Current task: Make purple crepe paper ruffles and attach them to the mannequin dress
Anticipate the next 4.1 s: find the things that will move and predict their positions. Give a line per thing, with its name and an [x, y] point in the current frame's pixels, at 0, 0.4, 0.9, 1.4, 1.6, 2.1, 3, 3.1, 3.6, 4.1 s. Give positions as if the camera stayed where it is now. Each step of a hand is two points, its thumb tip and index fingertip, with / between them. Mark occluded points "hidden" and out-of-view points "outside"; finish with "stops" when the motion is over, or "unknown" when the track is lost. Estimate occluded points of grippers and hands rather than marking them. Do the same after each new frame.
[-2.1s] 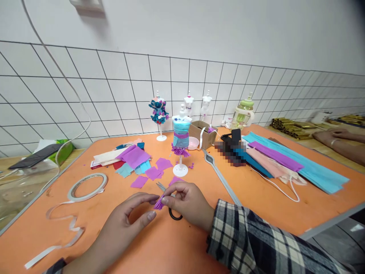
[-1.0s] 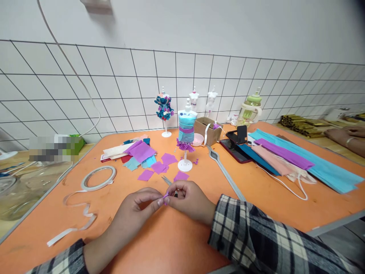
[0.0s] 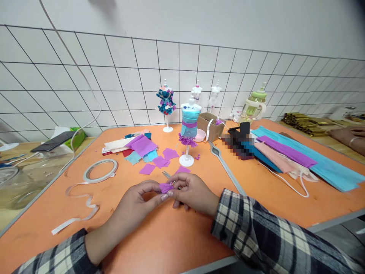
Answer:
purple crepe paper ruffle: [165, 188] [165, 187] [164, 189] [165, 190] [171, 174] [196, 151] [197, 156] [197, 152] stops
mini mannequin in light blue dress: [189, 130] [189, 130] [189, 130] [189, 130] [189, 130] [189, 130] [189, 130] [189, 130] [193, 133] [199, 133]
left hand: [168, 194]/[167, 198] [164, 190]/[164, 193] [163, 190]/[166, 194] [165, 189]/[165, 195] [158, 183]/[158, 170] [195, 150]/[193, 150] [195, 156]/[195, 162] [196, 156]/[195, 161] [199, 157]/[197, 160] [199, 157]/[197, 162]
right hand: [163, 195]/[168, 187] [164, 195]/[172, 186] [165, 189]/[169, 188] [166, 188]/[170, 187] [175, 172]/[176, 172] [202, 149]/[200, 148] [206, 152]/[205, 153] [205, 151]/[205, 150] [206, 149]/[206, 149] [207, 147]/[207, 149]

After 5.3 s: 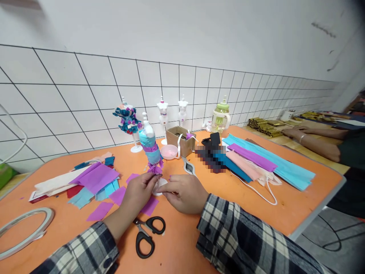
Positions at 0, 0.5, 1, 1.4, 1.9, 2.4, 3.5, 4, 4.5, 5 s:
black-handled scissors: [143, 228] [143, 228] [146, 236] [177, 200] [174, 202] stops
purple crepe paper square: [100, 212] [100, 212] [103, 211] [106, 211] [108, 216] [108, 211] [111, 213] [109, 215] stops
purple crepe paper square: [150, 205] [150, 205] [141, 210] [115, 202] [109, 210] [126, 211] [128, 207] stops
left hand: [158, 177]/[160, 180] [144, 183]/[146, 180] [136, 213]/[141, 216] [96, 210]/[107, 206] [96, 215]/[108, 211] [98, 220]/[106, 215] [106, 219]/[110, 217] [105, 214]/[108, 219] [102, 215]/[104, 223] [101, 213]/[108, 219]
right hand: [165, 193]/[157, 192] [153, 222]/[153, 207] [150, 249]/[144, 245] [179, 201]/[177, 203] [110, 218]/[102, 202] [129, 217]/[114, 213] [172, 177]/[166, 176] [169, 176]/[165, 174] [163, 176]/[163, 177] [169, 190]/[170, 191]

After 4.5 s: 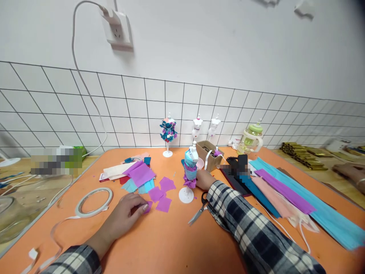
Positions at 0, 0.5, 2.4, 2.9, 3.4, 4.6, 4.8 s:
white double-sided tape roll: [94, 202] [94, 202] [94, 202] [99, 199] [125, 215] [143, 230] [137, 220]
purple crepe paper square: [148, 206] [148, 206] [154, 229] [158, 229] [157, 233] [152, 237] [152, 237]
left hand: [148, 204]/[146, 210] [147, 203]/[149, 208] [140, 208]/[145, 205] [80, 212]/[88, 209] [130, 228]/[139, 210] [149, 253]/[155, 236] [142, 235]/[150, 214]
right hand: [190, 183]/[190, 184] [195, 198]/[195, 199] [159, 225]/[157, 216] [160, 239]/[159, 229] [161, 224]/[159, 219] [146, 258]/[150, 263] [150, 248]/[158, 254]

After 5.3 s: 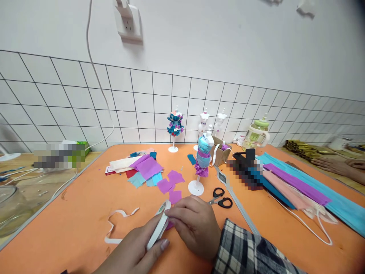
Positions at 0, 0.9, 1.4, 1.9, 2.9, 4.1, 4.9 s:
white double-sided tape roll: [159, 225] [150, 209] [144, 201] [139, 197] [149, 206] [157, 222] [154, 224]
purple crepe paper square: [171, 224] [171, 224] [171, 224] [171, 224] [175, 216] [176, 220] [181, 214]
left hand: [165, 241]/[173, 213] [161, 234]/[163, 222] [156, 224]/[158, 219] [152, 217]/[149, 221] [150, 220]/[149, 226] [160, 234]/[167, 221] [156, 240]/[159, 242]
right hand: [170, 220]/[165, 215] [181, 216]/[177, 217] [177, 213]/[179, 222] [173, 213]/[172, 198] [170, 221]/[169, 200] [184, 210]/[175, 210] [168, 237]/[166, 239]

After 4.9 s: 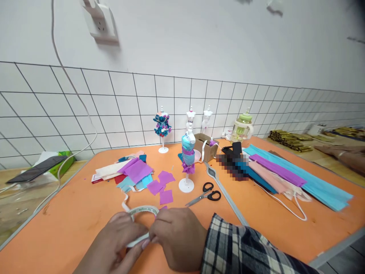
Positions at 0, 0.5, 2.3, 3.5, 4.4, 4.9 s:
white double-sided tape roll: [142, 225] hidden [94, 210] stops
purple crepe paper square: [164, 209] [164, 209] [164, 209] [160, 217] [160, 217] [163, 218]
right hand: [156, 236]/[155, 238] [161, 228]/[168, 229] [209, 182]/[210, 180] [166, 219]/[167, 219] stops

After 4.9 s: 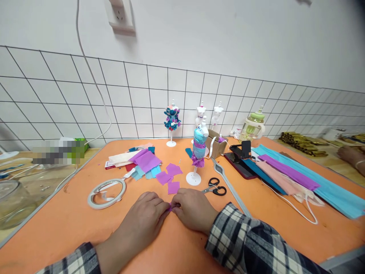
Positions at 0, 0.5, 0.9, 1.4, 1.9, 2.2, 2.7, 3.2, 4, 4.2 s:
purple crepe paper square: [172, 206] [171, 210] [172, 207] [173, 211] [170, 212] [171, 213] [172, 214] hidden hidden hidden
purple crepe paper square: [173, 188] [173, 188] [173, 188] [173, 188] [175, 200] [171, 199] stops
right hand: [173, 209]/[175, 211] [173, 208]/[174, 210] [173, 209]/[173, 206] [171, 202]/[170, 200] [179, 197]/[175, 195] [175, 204]/[175, 207] [176, 206]/[174, 206] [171, 212]/[173, 209] [173, 207]/[173, 210] [175, 206]/[174, 210]

